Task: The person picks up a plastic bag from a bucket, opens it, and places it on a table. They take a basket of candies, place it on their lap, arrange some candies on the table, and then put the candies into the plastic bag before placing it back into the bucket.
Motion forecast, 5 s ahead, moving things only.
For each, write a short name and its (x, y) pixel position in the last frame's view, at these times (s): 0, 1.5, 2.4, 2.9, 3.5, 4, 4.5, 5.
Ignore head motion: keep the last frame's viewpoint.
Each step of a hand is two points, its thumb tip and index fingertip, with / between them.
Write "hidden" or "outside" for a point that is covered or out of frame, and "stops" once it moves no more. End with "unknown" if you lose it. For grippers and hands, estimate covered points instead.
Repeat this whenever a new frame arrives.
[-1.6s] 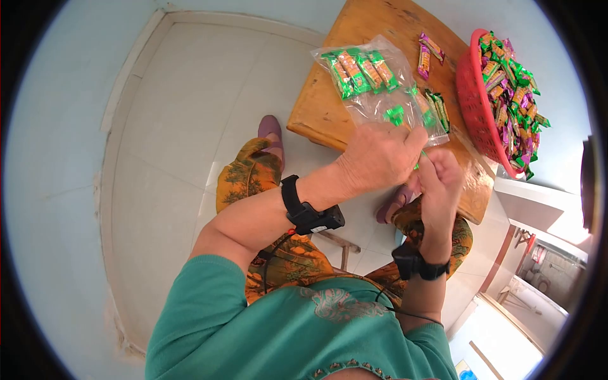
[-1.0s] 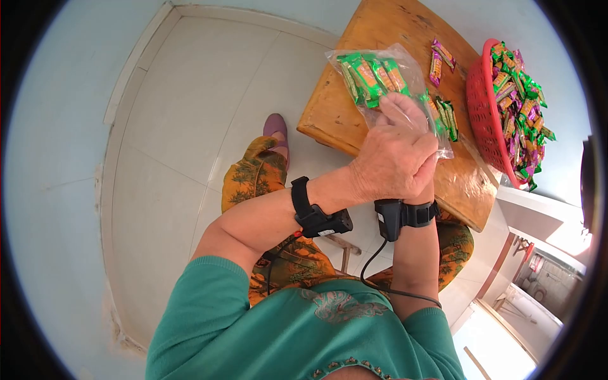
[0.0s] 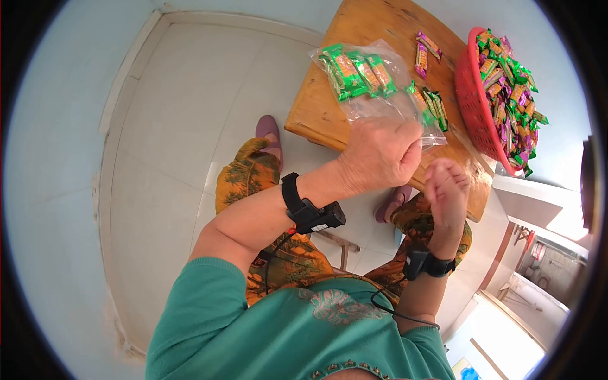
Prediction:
green wrapped candy: (420, 103) (436, 184) (357, 68) (353, 63) stops
green wrapped candy: (431, 106) (431, 106) (431, 106) (431, 106) (431, 106) (431, 106) (428, 116) (455, 170)
right hand: (440, 164)/(432, 160) (454, 199)/(453, 196) (389, 91)/(382, 78) (370, 79)/(375, 73) (382, 89)/(386, 80) (452, 140)/(447, 135) (436, 135)/(442, 130) (455, 188)/(463, 185)

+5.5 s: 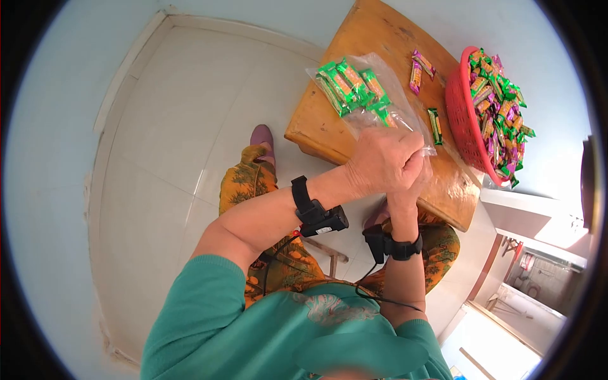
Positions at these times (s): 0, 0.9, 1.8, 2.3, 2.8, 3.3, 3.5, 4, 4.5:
green wrapped candy: (388, 120) (367, 81) hidden hidden hidden hidden hidden hidden hidden
green wrapped candy: (435, 126) (435, 126) (435, 126) (437, 141) (417, 121) (387, 96) (390, 92) stops
left hand: (415, 149)/(410, 151) (412, 148)/(411, 148) (414, 144)/(415, 142) (414, 144)/(414, 143) (416, 148)/(415, 147) (414, 149)/(414, 150) (415, 152)/(415, 151) (415, 156)/(412, 152) (348, 62)/(353, 49)
right hand: (393, 150)/(400, 145) (382, 99)/(382, 89) (443, 148)/(451, 143) (436, 152)/(441, 151) (404, 181)/(406, 176) (391, 126)/(393, 108) (387, 122)/(391, 105) (388, 115)/(394, 99) (399, 104)/(405, 96)

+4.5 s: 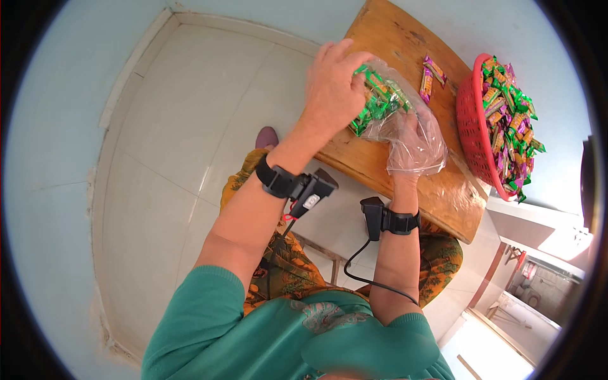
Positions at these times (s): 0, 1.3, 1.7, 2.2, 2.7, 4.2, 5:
clear zip bag: (391, 116) (388, 114) (395, 118) (396, 125) (398, 133) (403, 161) (408, 163)
left hand: (357, 70)/(362, 56) (373, 86)/(385, 76) (380, 98)/(390, 83) (380, 97)/(390, 83) (385, 130)/(405, 108) (370, 198)/(387, 193) (390, 225)/(417, 205)
right hand: (408, 114)/(416, 106) (403, 110)/(402, 93) (415, 127)/(419, 112) (450, 149)/(466, 128) (449, 154)/(451, 146) (445, 197)/(450, 189) (445, 201)/(448, 194)

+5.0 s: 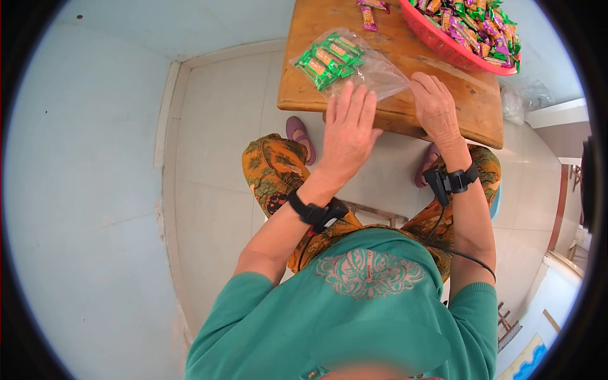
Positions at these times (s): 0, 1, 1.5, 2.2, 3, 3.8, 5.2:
clear zip bag: (351, 72) (352, 83) (358, 87) (386, 104) (503, 172) (485, 162) (469, 143)
left hand: (372, 131)/(373, 97) (333, 121)/(334, 115) (325, 123)/(331, 115) (348, 78)/(349, 69) (440, 142)/(426, 69) (454, 149)/(473, 157) (439, 143)/(452, 134)
right hand: (418, 92)/(414, 84) (419, 116)/(414, 110) (417, 114)/(413, 106) (422, 92)/(425, 86) (546, 144)/(544, 154) unknown

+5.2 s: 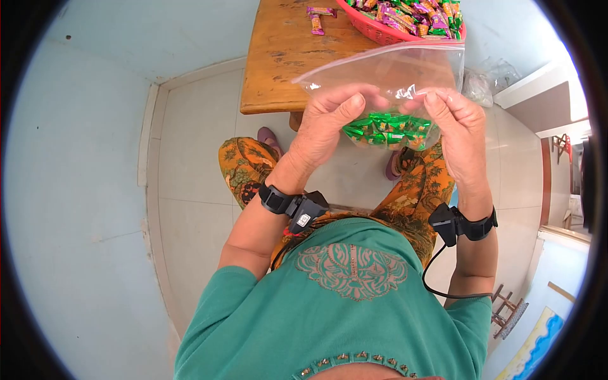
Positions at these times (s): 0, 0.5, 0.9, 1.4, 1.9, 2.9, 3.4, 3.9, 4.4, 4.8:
clear zip bag: (391, 93) (391, 128) (426, 148) (502, 177) (476, 174) (463, 162) (464, 158) stops
left hand: (360, 96)/(377, 92) (374, 107)/(386, 117) (413, 115)/(417, 132) (473, 152)/(476, 145) (458, 185)/(476, 158) (450, 169)/(455, 163) (455, 168)/(458, 163) unknown
right hand: (428, 95)/(413, 93) (429, 118)/(417, 118) (465, 144)/(451, 144) (533, 176)/(523, 173) (491, 175)/(486, 178) (438, 166)/(451, 180) (420, 167)/(438, 176) (432, 185)/(436, 187) (451, 191)/(453, 190) (446, 189)/(454, 187)

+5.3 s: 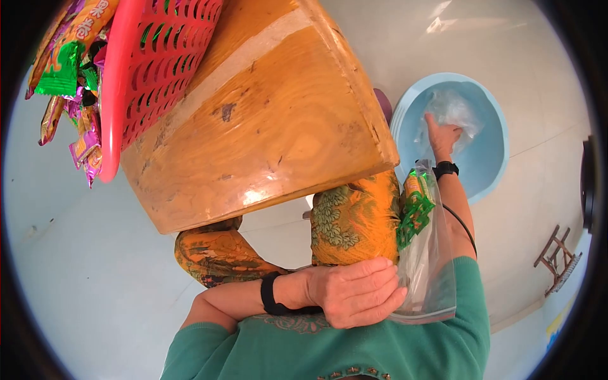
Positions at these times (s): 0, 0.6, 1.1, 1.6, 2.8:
clear zip bag: (424, 247) (425, 249) (423, 255) (416, 269) (223, 376)
crumpled plastic bag of bags: (449, 120) (438, 124) (459, 122) (515, 171) (27, 253)
left hand: (388, 295)/(396, 287) (391, 296)/(398, 289) (387, 294)/(397, 285) (386, 287)/(398, 291) outside
right hand: (425, 118)/(456, 127) (420, 146)/(437, 135) (462, 142)/(465, 137) (502, 178)/(502, 170) unknown

